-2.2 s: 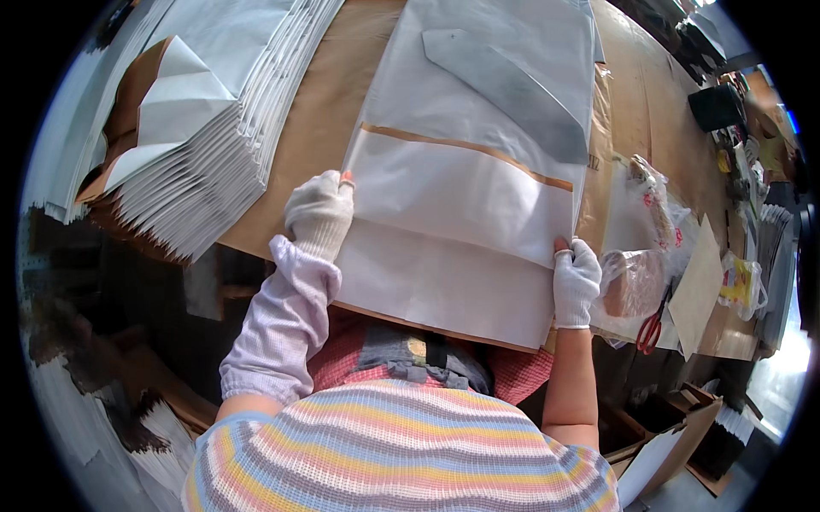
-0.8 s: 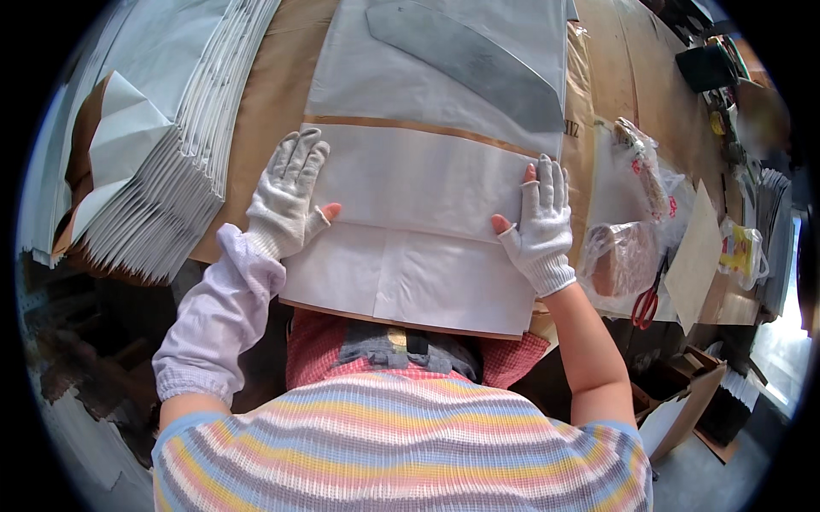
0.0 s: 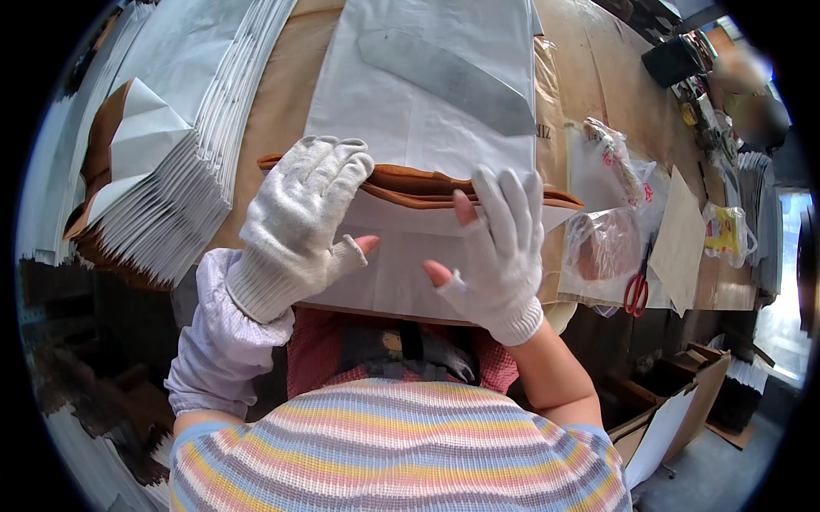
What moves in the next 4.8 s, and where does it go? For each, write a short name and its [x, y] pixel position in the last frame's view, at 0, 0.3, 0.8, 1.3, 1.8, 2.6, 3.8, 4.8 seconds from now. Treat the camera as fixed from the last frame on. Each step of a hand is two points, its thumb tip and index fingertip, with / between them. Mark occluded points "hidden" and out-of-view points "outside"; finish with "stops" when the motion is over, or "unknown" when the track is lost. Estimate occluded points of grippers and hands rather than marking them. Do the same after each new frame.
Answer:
flat metal template plate: [451, 79] [451, 79] [451, 79] [451, 79] [451, 79] [451, 79] [392, 231] [402, 228]
white paper sack with brown lining: [423, 115] [427, 116] [424, 159] [419, 147] [417, 144] [419, 134] stops
left hand: [360, 239]/[364, 162] [378, 186]/[374, 127] [379, 297]/[381, 260] [474, 273]/[496, 242] [426, 177]/[426, 138] [346, 242]/[336, 186] [334, 269]/[308, 216] [329, 276]/[345, 236]
right hand: [432, 262]/[458, 216] [434, 250]/[437, 228] [568, 259]/[522, 223] [507, 240]/[502, 200] [463, 237]/[481, 198] unknown

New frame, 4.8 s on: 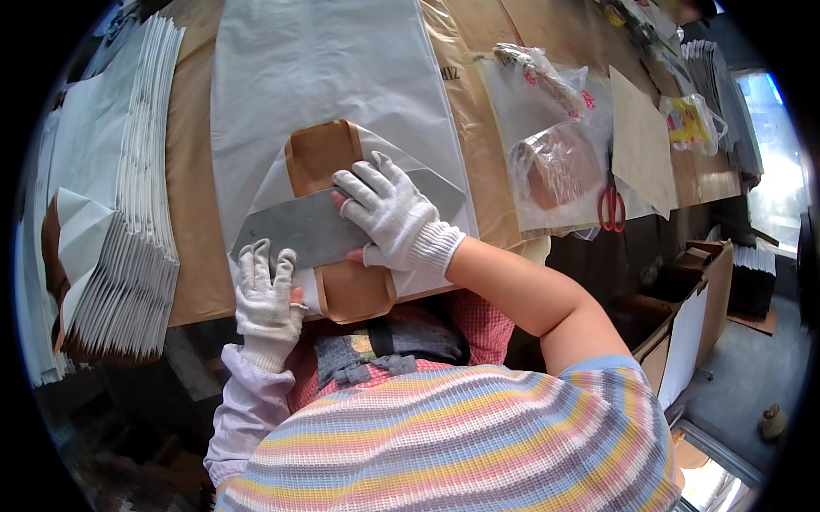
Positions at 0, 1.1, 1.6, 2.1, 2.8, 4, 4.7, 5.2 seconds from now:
flat metal template plate: [336, 224] [330, 194] hidden hidden [329, 186] [389, 82] stops
white paper sack with brown lining: [336, 128] [325, 120] [322, 113] [322, 98] [325, 92] [85, 179] stops
white paper sack with brown lining: hidden [358, 283] [358, 283] [358, 283] [358, 283] [358, 283] [358, 283] [316, 140]
left hand: [288, 294]/[287, 251] [296, 249]/[286, 235] [295, 231]/[309, 201] [307, 243]/[285, 187] [252, 249]/[242, 243] [43, 331]/[41, 332] [263, 233]/[264, 200] [228, 255]/[223, 223]
right hand: [354, 255]/[339, 197] [408, 228]/[418, 203] [386, 205]/[372, 182] [401, 222]/[397, 178] [399, 156]/[414, 136] [304, 240]/[287, 203] [466, 184]/[467, 175] [447, 201]/[448, 199]

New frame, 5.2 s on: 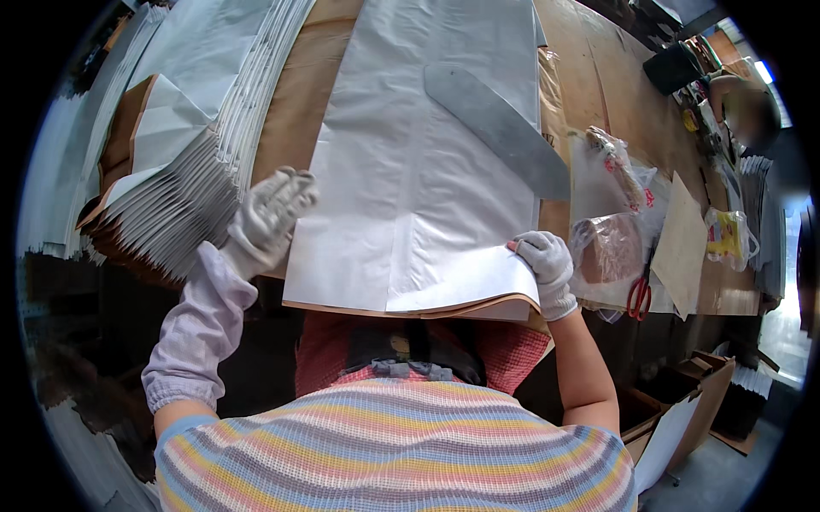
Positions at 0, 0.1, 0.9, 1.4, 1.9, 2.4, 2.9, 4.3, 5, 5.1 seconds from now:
white paper sack with brown lining: [423, 154] [429, 154] [426, 124] [433, 123] [429, 127] [429, 110] [435, 120] [438, 160] [434, 157] [439, 151]
left hand: [301, 220]/[310, 189] [314, 224]/[320, 207] [316, 200]/[306, 203] [377, 211]/[384, 162] [352, 217]/[342, 154] [370, 231]/[378, 161] [377, 172]/[386, 123] [430, 199]/[427, 160] [452, 217]/[467, 181] [455, 216]/[469, 180]
right hand: [512, 250]/[514, 249] [514, 251]/[515, 248] [523, 236]/[530, 225] [424, 219]/[438, 172] [490, 230]/[516, 183] [471, 284]/[488, 252] [423, 270]/[426, 247] [470, 257]/[487, 211] [458, 267]/[471, 230] [434, 311]/[437, 277]

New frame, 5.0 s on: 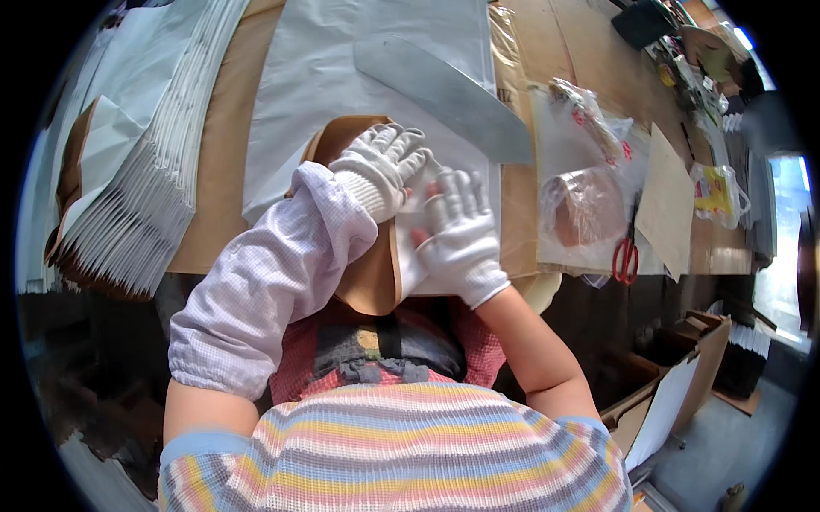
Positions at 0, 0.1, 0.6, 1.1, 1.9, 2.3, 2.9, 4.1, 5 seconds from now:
flat metal template plate: [448, 96] [448, 96] [448, 96] [448, 96] [448, 96] [448, 96] [448, 96] [443, 76] [355, 216]
white paper sack with brown lining: [374, 128] [380, 121] [384, 128] [383, 123] [379, 122] [352, 120] [344, 120] [362, 128] [352, 130]
left hand: [403, 190]/[417, 150] [407, 189]/[420, 149] [407, 184]/[423, 152] [410, 156]/[404, 160] [416, 173]/[432, 120] [234, 193]/[267, 167] [298, 236]/[281, 179] [341, 246]/[338, 177] [312, 270]/[305, 234]
right hand: [415, 243]/[424, 201] [393, 293]/[391, 256] [479, 214]/[485, 213] [481, 214]/[485, 211] [435, 249]/[448, 202] [382, 208]/[379, 167] [332, 236]/[330, 212] [464, 112]/[490, 84] [406, 187]/[401, 178]

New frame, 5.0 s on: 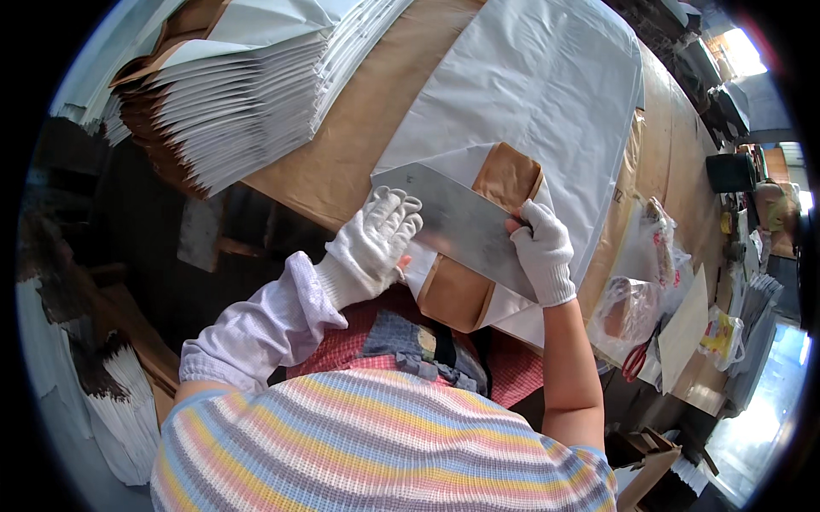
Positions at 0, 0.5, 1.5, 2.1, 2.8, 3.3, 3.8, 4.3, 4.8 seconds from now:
flat metal template plate: [459, 228] [459, 227] [467, 223] [481, 199] [461, 225] [582, 174] stops
white paper sack with brown lining: [506, 147] [506, 147] [516, 159] [520, 137] [526, 142] [505, 125] outside outside outside
left hand: [400, 256]/[415, 221] [388, 251]/[411, 216] [401, 232]/[414, 221] [438, 190]/[445, 144] [403, 195]/[396, 159] [367, 161]/[371, 155] outside [127, 71]/[125, 47] [417, 194]/[445, 158]
right hand: [520, 229]/[520, 219] [469, 258]/[489, 220] [511, 289]/[513, 273] [519, 235]/[548, 222] [529, 257]/[556, 241] [549, 258]/[563, 236] [364, 13]/outside [514, 243]/[540, 218] [576, 271]/[580, 262]

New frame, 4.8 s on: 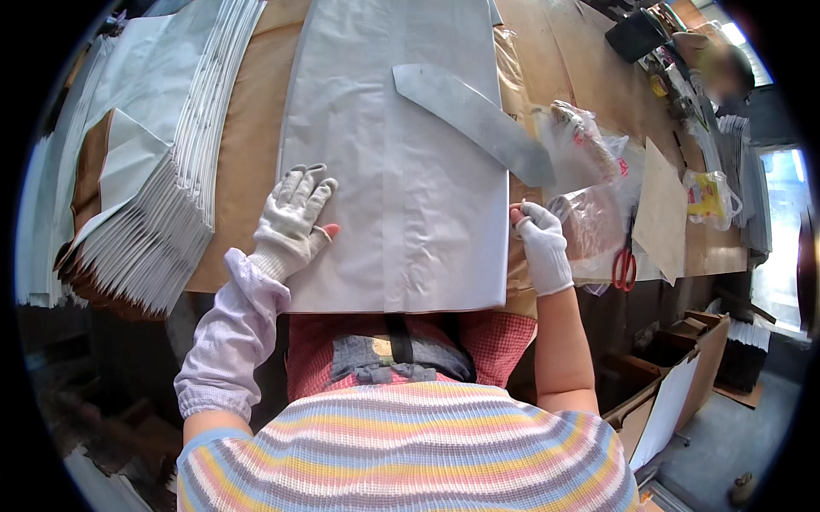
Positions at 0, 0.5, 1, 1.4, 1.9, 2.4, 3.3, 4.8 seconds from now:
white paper sack with brown lining: [395, 154] [392, 150] [394, 123] [395, 117] [392, 116] [388, 131] [387, 114] [379, 151]
left hand: [323, 228]/[327, 185] [289, 232]/[294, 207] [284, 199]/[278, 212] [289, 201]/[283, 204] [341, 206]/[349, 155] [324, 218]/[303, 161] [348, 227]/[338, 165] [400, 180]/[395, 143]
right hand: [508, 216]/[507, 205] [493, 235]/[496, 233] [495, 206]/[499, 204] [497, 204]/[505, 184] [395, 211]/[398, 160] [461, 214]/[480, 163] [398, 233]/[400, 183] [442, 236]/[453, 194]

